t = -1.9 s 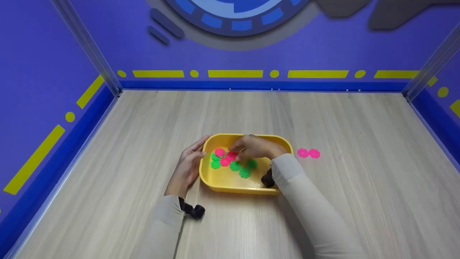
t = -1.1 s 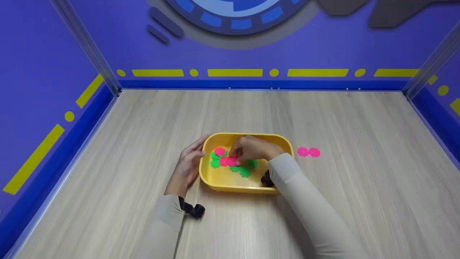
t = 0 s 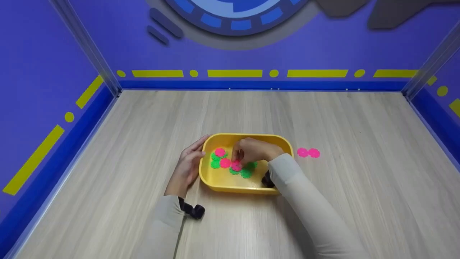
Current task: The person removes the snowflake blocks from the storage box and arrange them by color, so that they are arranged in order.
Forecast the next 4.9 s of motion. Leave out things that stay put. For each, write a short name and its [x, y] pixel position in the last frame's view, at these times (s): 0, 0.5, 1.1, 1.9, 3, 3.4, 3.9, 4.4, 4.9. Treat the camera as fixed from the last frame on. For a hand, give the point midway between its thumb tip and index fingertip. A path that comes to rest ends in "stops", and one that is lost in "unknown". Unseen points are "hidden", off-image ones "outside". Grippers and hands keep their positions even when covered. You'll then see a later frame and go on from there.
pink snowflake block: [236, 165] [237, 168] [237, 167] [238, 167] [246, 159] [253, 155] [261, 151] [273, 148] [283, 146]
right hand: [240, 167] [239, 170] [239, 171] [241, 169] [250, 159] [257, 156] [264, 151] [276, 147] [287, 146]

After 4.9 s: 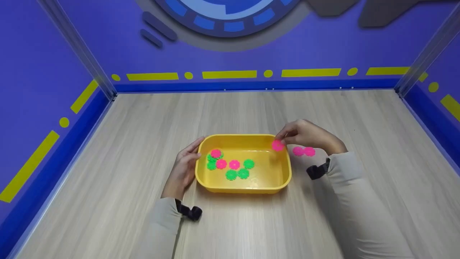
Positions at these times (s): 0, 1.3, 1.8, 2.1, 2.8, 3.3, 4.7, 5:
pink snowflake block: [278, 145] [304, 146] [311, 147] [313, 147] [320, 150] stops
right hand: [282, 145] [309, 145] [315, 146] [320, 145] [325, 148] stops

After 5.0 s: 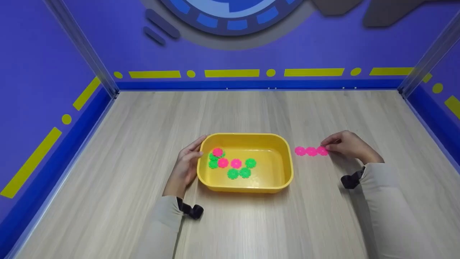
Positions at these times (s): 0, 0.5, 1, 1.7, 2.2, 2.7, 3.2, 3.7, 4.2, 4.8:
right hand: [326, 150] [326, 149] [326, 145] [311, 141] [300, 140] [288, 142] [271, 145] [260, 149] [250, 151] [244, 154]

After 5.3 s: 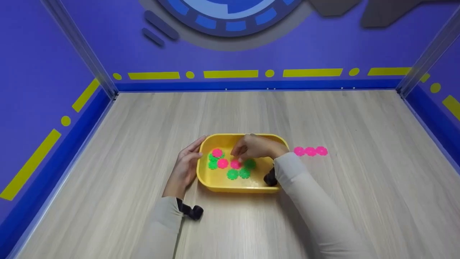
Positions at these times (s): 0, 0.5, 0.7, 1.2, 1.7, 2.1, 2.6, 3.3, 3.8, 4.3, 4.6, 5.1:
pink snowflake block: [236, 164] [235, 164] [236, 164] [237, 165] [237, 166] [237, 166] [238, 167] [239, 164] [242, 159] [249, 155] [254, 151] [265, 146]
right hand: [239, 161] [237, 166] [237, 167] [238, 167] [240, 169] [239, 169] [239, 170] [242, 162] [246, 158] [252, 154] [258, 150] [269, 146]

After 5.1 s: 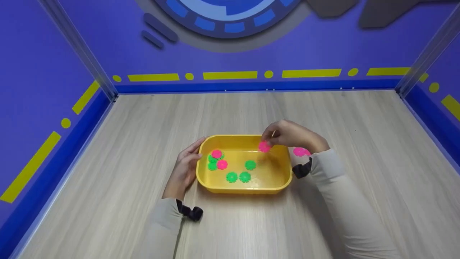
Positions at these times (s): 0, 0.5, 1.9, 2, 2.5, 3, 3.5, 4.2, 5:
pink snowflake block: [264, 147] [278, 143] [317, 143] [320, 143] [329, 146] [332, 149] stops
right hand: [268, 146] [281, 142] [322, 141] [325, 142] [333, 145] [334, 148] stops

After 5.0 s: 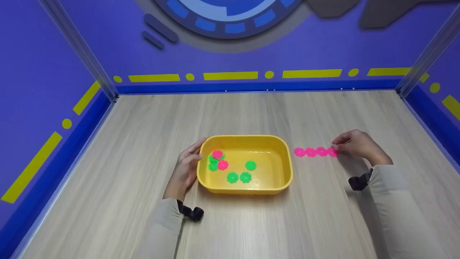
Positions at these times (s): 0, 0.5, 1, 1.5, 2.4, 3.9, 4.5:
right hand: [335, 149] [329, 143] [315, 141] [301, 143] [266, 147] [232, 161] [225, 167]

